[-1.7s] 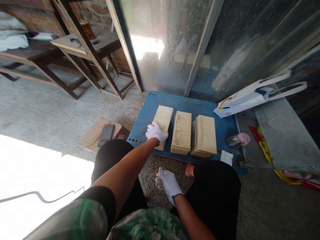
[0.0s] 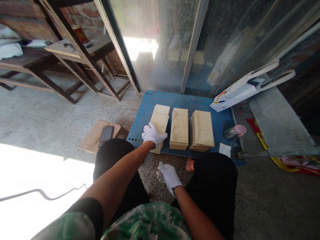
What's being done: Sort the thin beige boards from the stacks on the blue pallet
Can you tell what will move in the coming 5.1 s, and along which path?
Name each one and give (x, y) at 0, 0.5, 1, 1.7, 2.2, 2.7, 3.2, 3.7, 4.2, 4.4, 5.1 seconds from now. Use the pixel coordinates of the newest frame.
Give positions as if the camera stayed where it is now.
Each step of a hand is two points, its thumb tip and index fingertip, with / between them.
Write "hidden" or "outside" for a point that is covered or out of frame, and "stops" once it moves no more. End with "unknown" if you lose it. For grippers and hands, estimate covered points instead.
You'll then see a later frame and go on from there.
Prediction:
thin beige board: (158, 132) (159, 132) (157, 135) (154, 140) (156, 150) (161, 155) (161, 154) (162, 156) (158, 157) stops
left hand: (166, 135)/(150, 123) (170, 129)/(152, 118) (166, 131)/(151, 119) (163, 137)/(148, 123) (167, 151)/(150, 133) (172, 161)/(154, 138) (159, 143)/(160, 137) (159, 154)/(160, 152) stops
right hand: (159, 161)/(158, 169) (158, 161)/(157, 169) (158, 161)/(157, 169) (160, 162)/(158, 169) (167, 154)/(166, 157) (167, 147)/(167, 148) (166, 150)/(167, 150) (166, 155)/(168, 153) (164, 157)/(166, 157) stops

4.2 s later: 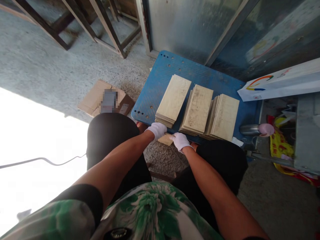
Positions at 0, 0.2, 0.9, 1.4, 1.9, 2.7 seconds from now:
left hand: (163, 136)/(165, 134) (163, 136)/(164, 134) (164, 135)/(165, 133) (165, 133)/(164, 130) (174, 131)/(171, 132) (165, 109)/(161, 105)
right hand: (170, 138)/(172, 137) (169, 139)/(171, 139) (170, 137)/(171, 137) (171, 135)/(173, 136) (174, 132)/(175, 133) (168, 123)/(174, 119)

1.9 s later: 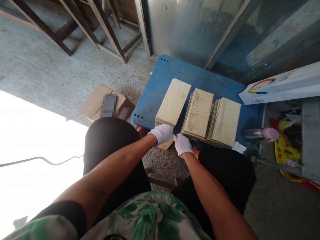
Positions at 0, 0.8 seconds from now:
left hand: (175, 135)/(171, 136) (165, 113)/(161, 109)
right hand: (175, 137)/(176, 138) (169, 127)/(174, 123)

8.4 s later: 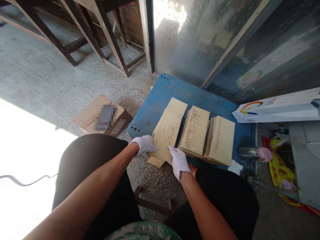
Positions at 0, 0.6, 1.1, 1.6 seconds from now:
thin beige board: (166, 135) (165, 144) (158, 150) (161, 163)
right hand: (168, 145)/(168, 148) (169, 146)/(169, 147) (161, 157)/(161, 154) (161, 166)/(162, 165)

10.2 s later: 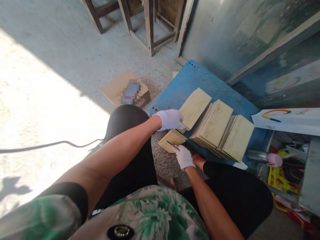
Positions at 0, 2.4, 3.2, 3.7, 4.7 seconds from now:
thin beige board: (174, 145) (177, 138) (177, 138) hidden hidden
thin beige board: (194, 108) (192, 116) (194, 119) (186, 117) (182, 135)
right hand: (175, 149)/(175, 151) (183, 136)/(182, 133) (192, 128)/(189, 126) (181, 134)/(178, 131) (191, 138)/(190, 139)

